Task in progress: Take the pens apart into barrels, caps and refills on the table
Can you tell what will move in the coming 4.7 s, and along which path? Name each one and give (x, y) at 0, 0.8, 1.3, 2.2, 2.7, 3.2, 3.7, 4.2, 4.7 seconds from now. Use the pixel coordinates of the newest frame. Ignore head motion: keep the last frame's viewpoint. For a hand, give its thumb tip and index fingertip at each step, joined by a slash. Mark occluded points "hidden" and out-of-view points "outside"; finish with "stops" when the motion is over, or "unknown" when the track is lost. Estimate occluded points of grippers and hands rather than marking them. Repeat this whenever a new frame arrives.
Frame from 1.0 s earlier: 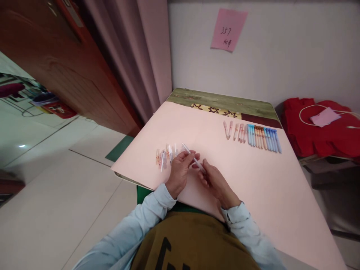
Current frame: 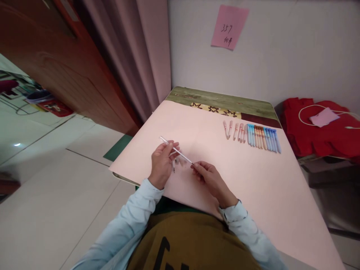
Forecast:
pale pink pen: (169, 145) (130, 146) (138, 148) (145, 158) (156, 154) (154, 151) (154, 151) hidden hidden
pink patterned pen: (226, 130) (226, 130) (226, 130) (226, 130) (226, 130) (226, 130) (221, 124) (210, 121) (183, 145)
white pen refill: (183, 156) (143, 159) (152, 158) (151, 165) (157, 162) (157, 162) (157, 162) (157, 162) hidden
left hand: (173, 143)/(172, 143) (139, 143)/(138, 144) (140, 145)/(142, 145) (149, 161)/(145, 161) (158, 155)/(155, 155) (154, 154)/(152, 154) (152, 148)/(149, 155) (164, 137)/(163, 142) (182, 135)/(185, 137)
right hand: (194, 163)/(192, 168) (163, 167)/(164, 167) (165, 168)/(164, 168) (162, 166)/(161, 165) (182, 147)/(182, 147) (199, 121)/(198, 121) (216, 122)/(218, 124) (212, 124)/(211, 129) (189, 147)/(185, 155)

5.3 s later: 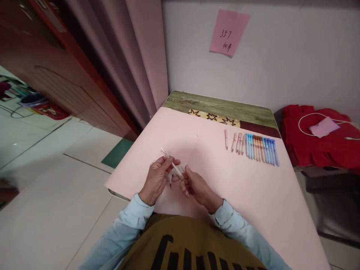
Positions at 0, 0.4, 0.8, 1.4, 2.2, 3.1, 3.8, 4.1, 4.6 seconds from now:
pink patterned pen: (172, 163) (172, 163) (170, 160) (165, 158) (151, 157) hidden hidden hidden hidden
pink patterned pen: (226, 139) (226, 139) (226, 139) (226, 139) (226, 139) (190, 150) (173, 162) stops
left hand: (173, 158)/(173, 160) (173, 157)/(173, 158) (171, 156)/(171, 157) (167, 155)/(167, 156) (157, 158)/(155, 162) (171, 159)/(173, 159) (175, 157)/(175, 159) (174, 156)/(173, 157) (173, 156)/(172, 156)
right hand: (183, 168)/(177, 181) (183, 168)/(179, 179) (179, 176)/(182, 174) (181, 171)/(177, 178) (177, 183)/(179, 182) (196, 155)/(194, 161) (179, 173)/(178, 182) (182, 167)/(175, 179) (180, 171)/(178, 172)

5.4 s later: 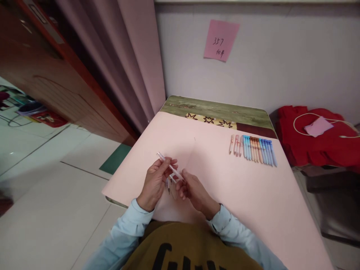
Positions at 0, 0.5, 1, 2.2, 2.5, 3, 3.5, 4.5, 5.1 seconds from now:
pink patterned pen: (168, 164) (151, 158) (145, 163) (158, 158) (154, 159) (154, 159) (154, 159) hidden hidden
peach pen: (231, 144) (231, 144) (231, 144) (233, 140) (228, 142) (173, 165) (171, 163) (165, 163) (143, 152)
white pen refill: hidden (169, 172) (161, 173) hidden hidden hidden hidden hidden hidden
left hand: (170, 160)/(170, 160) (158, 158)/(158, 157) (153, 165)/(152, 164) (156, 159)/(158, 157) (147, 157)/(149, 155) (175, 160)/(179, 160) (175, 161)/(179, 163) (169, 160)/(171, 159) (154, 154)/(156, 153)
right hand: (181, 172)/(176, 180) (178, 178)/(181, 183) (179, 169)/(180, 172) (231, 146)/(237, 147) (228, 145)/(230, 147) (179, 169)/(174, 179) (181, 165)/(175, 178) (174, 174)/(177, 172) (177, 172)/(179, 172)

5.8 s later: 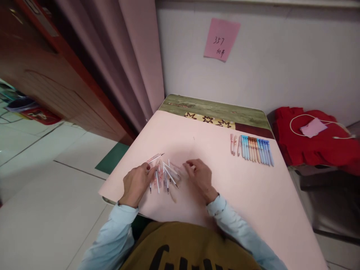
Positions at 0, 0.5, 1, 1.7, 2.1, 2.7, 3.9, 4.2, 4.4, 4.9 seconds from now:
pink pen: (235, 146) (236, 141) (189, 156) (175, 165) (174, 166) (155, 156) (155, 163) hidden hidden hidden
light pink pen: (232, 144) (232, 144) (232, 144) (232, 144) (232, 144) (232, 144) (230, 142) (179, 170) (176, 171) (172, 167)
left hand: (156, 167)/(151, 172) (156, 166)/(151, 171) (173, 161)/(177, 159) (177, 160)/(176, 161) (176, 159)/(174, 160) (161, 155)/(160, 154) (159, 166)/(156, 169) (175, 166)/(179, 163) (176, 166)/(179, 166) (174, 164)/(172, 164)
right hand: (187, 163)/(188, 162) (232, 147)/(238, 147) (196, 163)/(194, 165) (183, 168)/(177, 182) (183, 168)/(177, 177) (177, 177)/(181, 177) (228, 146)/(231, 149) (185, 169)/(180, 176) (179, 175)/(172, 185) (179, 175)/(177, 179)

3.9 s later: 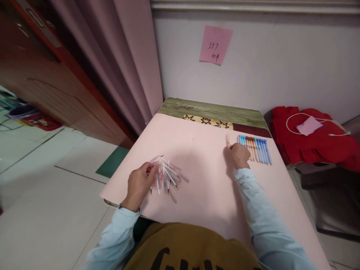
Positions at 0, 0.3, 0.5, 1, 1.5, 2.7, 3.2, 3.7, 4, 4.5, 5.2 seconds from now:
light pink pen: (228, 142) (177, 169) (174, 170) (171, 167) (172, 168) (147, 161) (147, 166) hidden hidden hidden hidden
pale lilac pen: (237, 140) (237, 140) (237, 140) (237, 140) (237, 140) (237, 140) (237, 140) (237, 140) (236, 141) (178, 168) (173, 167)
left hand: (158, 167)/(156, 171) (174, 166)/(178, 164) (175, 166)/(178, 167) (173, 165)/(171, 165) (173, 164)/(171, 164) (153, 165)/(149, 166) (153, 168)/(149, 171) (151, 165)/(149, 164) (143, 164)/(144, 165) (180, 165)/(187, 164) (176, 167)/(178, 165)
right hand: (226, 147)/(229, 149) (183, 169)/(179, 176) (178, 175)/(171, 185) (178, 175)/(176, 180) (180, 170)/(175, 180) (178, 172)/(176, 172) (167, 174)/(169, 172) (234, 147)/(238, 148) (238, 148)/(243, 150) (179, 174)/(178, 179) (179, 173)/(177, 181)

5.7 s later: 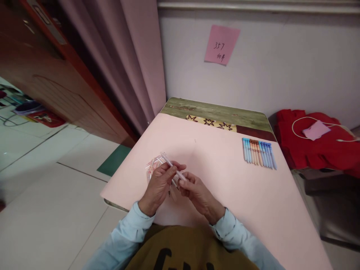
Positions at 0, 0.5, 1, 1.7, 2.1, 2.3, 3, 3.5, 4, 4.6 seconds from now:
pale lilac pen: (174, 167) (174, 167) (171, 165) (137, 154) (154, 160) (154, 161) hidden hidden hidden hidden
white pen refill: hidden hidden hidden (153, 166) (159, 184) (162, 190) hidden hidden hidden hidden
left hand: (177, 167)/(177, 165) (176, 166)/(176, 164) (175, 165)/(175, 164) (152, 157)/(149, 154) (165, 166)/(162, 164) (162, 165)/(158, 163) (165, 199)/(159, 179) (167, 195)/(160, 171) (176, 202)/(173, 178) (167, 194)/(162, 175)
right hand: (182, 179)/(181, 182) (185, 172)/(178, 182) (182, 175)/(178, 183) (185, 176)/(185, 181) (184, 173)/(183, 174) (186, 175)/(184, 174) (191, 177)/(190, 174) (182, 181)/(181, 173) (200, 179)/(199, 172) (201, 144)/(201, 145)

